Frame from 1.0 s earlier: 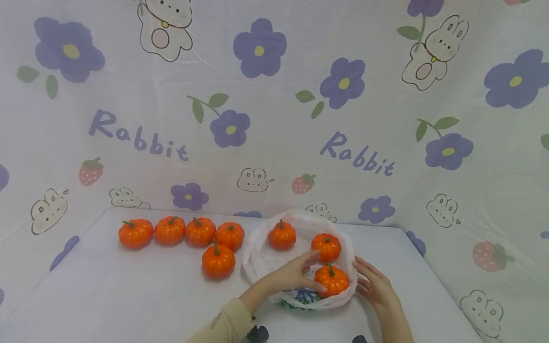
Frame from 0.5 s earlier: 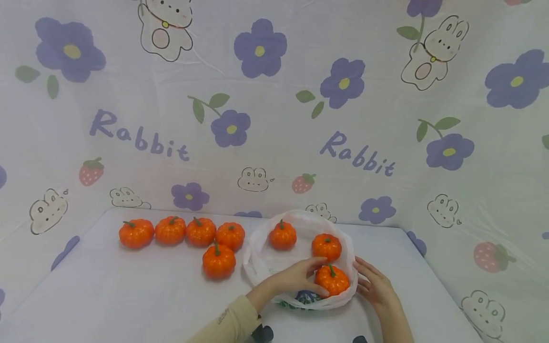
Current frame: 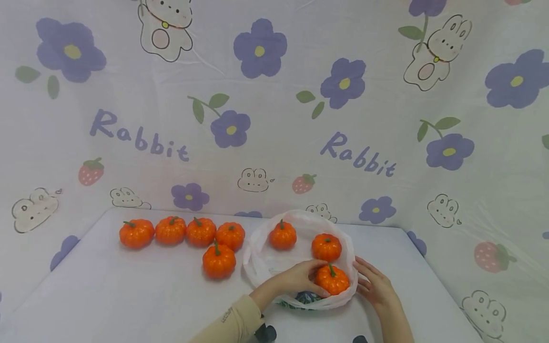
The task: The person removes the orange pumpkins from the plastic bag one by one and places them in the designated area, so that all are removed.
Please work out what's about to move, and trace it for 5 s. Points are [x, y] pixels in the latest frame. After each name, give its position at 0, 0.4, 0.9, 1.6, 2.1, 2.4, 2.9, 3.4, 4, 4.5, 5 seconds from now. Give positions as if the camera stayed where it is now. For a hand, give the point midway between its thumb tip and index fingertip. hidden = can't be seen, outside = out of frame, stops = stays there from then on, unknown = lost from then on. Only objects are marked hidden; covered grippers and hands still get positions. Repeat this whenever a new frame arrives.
small orange pumpkin: [333, 281] [332, 281] [328, 278] [311, 264] [294, 251] [277, 243] [256, 237] [239, 233] [222, 232] [207, 233] [193, 238]
left hand: [329, 268] [328, 268] [324, 264] [309, 252] [292, 240] [277, 234] [259, 229] [242, 225] [225, 224] [212, 225] [199, 229]

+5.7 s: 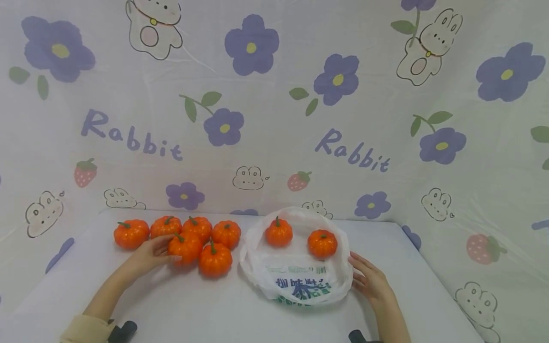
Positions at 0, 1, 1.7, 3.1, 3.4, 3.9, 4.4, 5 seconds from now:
left hand: [193, 238] [194, 243] [197, 228] [221, 217] [234, 217] [257, 217] [280, 219] [297, 222]

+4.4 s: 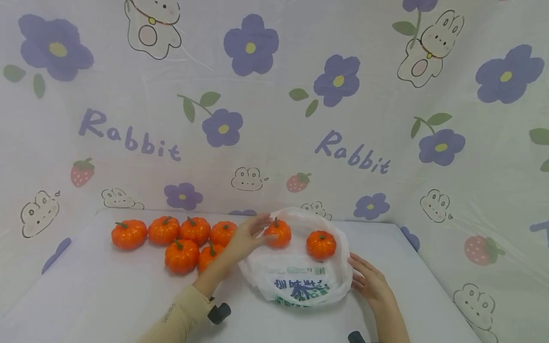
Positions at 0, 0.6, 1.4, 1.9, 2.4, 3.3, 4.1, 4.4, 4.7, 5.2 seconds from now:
small orange pumpkin: [322, 245] [322, 245] [322, 245] [322, 245] [321, 246] [320, 245] [320, 249] [319, 251] [312, 247] [300, 243]
left hand: [278, 220] [296, 223] [310, 229] [315, 232] [315, 233] [318, 234] [319, 237] [317, 239] [311, 237] [300, 233]

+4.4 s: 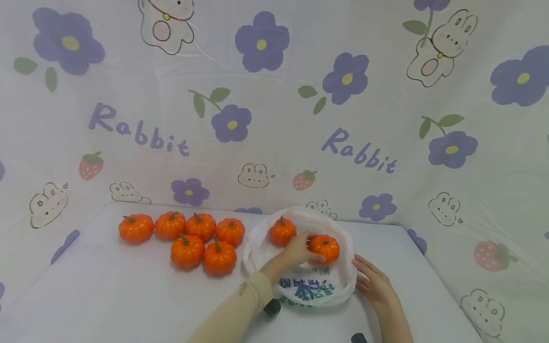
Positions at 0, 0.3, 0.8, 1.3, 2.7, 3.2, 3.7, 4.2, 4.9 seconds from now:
small orange pumpkin: [324, 250] [318, 246] [306, 241] [284, 237] [196, 232] [169, 230] [153, 241] [152, 251] [152, 255]
left hand: [322, 238] [316, 236] [306, 232] [286, 230] [204, 225] [178, 224] [165, 234] [163, 241] [166, 240]

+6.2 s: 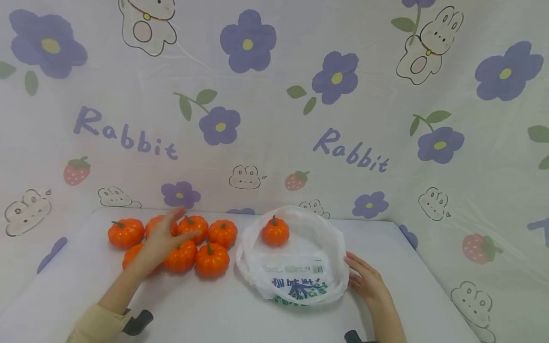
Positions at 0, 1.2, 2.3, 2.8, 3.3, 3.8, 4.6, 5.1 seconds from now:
left hand: [205, 214] [279, 222] [285, 222] [282, 220] [280, 222] [278, 223] [279, 225] [277, 227]

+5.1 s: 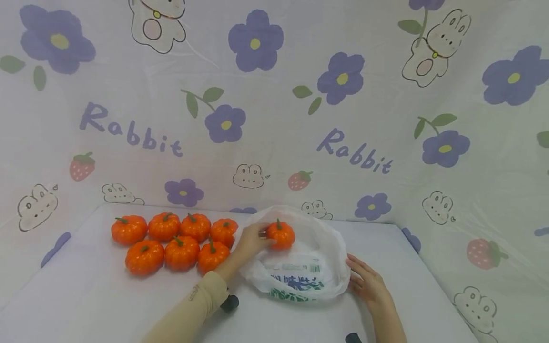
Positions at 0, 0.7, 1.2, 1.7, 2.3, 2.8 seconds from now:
small orange pumpkin: [280, 235] [268, 234] [235, 228] [191, 228] [133, 233] [104, 246]
left hand: [279, 227] [266, 226] [237, 222] [194, 223] [141, 229] [114, 241]

